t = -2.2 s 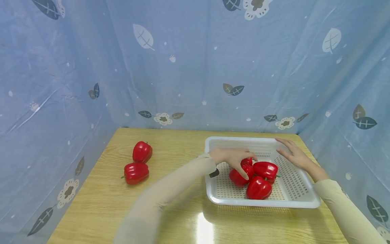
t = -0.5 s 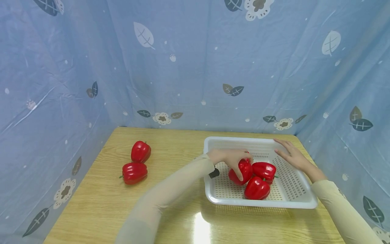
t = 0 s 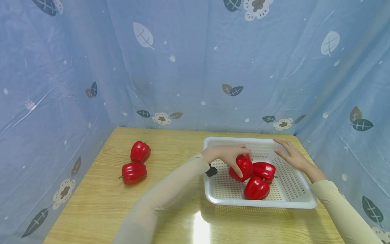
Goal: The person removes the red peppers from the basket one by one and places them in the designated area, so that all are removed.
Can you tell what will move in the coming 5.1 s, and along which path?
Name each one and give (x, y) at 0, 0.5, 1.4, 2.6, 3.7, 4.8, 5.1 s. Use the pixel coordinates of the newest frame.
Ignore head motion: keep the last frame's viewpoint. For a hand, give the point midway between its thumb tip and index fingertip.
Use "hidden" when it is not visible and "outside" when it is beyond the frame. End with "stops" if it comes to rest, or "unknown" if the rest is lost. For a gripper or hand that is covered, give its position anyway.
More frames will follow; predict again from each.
red bell pepper: (241, 168) (239, 163) (230, 153) (204, 144) (178, 147) (168, 153) (165, 153)
left hand: (249, 170) (246, 165) (233, 152) (204, 142) (177, 144) (166, 150) (164, 151)

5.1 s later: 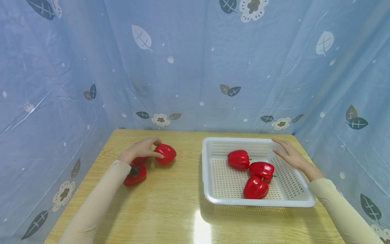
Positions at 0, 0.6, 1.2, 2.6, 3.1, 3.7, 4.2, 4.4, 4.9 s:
left hand: (163, 151) (158, 153) (156, 153) (169, 145) (178, 142) (198, 139) (212, 139) (216, 139) (227, 142)

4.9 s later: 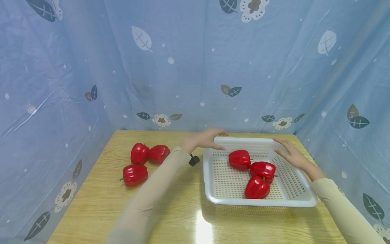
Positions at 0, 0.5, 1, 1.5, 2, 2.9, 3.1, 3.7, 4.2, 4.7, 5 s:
red bell pepper: (240, 159) (240, 159) (240, 159) (240, 159) (240, 160) (239, 161) (240, 162) (239, 157) (237, 152) (233, 145) (230, 143)
left hand: (229, 143) (238, 146) (247, 152) (252, 157) (250, 159) (247, 163) (248, 163) (247, 158) (244, 153) (238, 146) (235, 144)

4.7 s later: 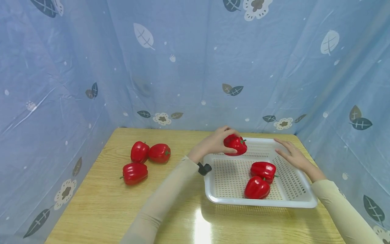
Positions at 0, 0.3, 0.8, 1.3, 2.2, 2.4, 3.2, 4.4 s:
red bell pepper: (235, 145) (232, 142) (226, 139) (219, 138) (205, 141) (201, 143) (186, 153) (165, 166)
left hand: (239, 146) (236, 143) (229, 141) (221, 140) (205, 142) (201, 144) (186, 154) (167, 168)

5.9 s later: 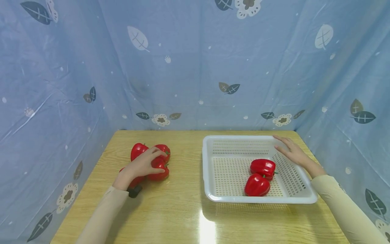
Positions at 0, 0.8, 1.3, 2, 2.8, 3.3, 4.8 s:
left hand: (165, 166) (177, 157) (187, 152) (204, 151) (230, 152) (244, 155) (268, 180)

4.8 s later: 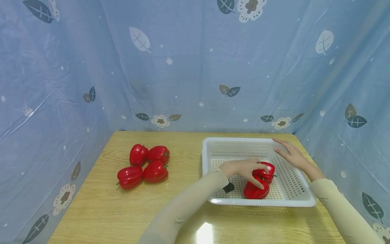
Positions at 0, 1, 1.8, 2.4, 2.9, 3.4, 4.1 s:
red bell pepper: (257, 188) (256, 189) (255, 189) (255, 184) (252, 177) (246, 168) (232, 158)
left hand: (267, 183) (265, 192) (263, 194) (262, 187) (259, 180) (252, 170) (236, 159)

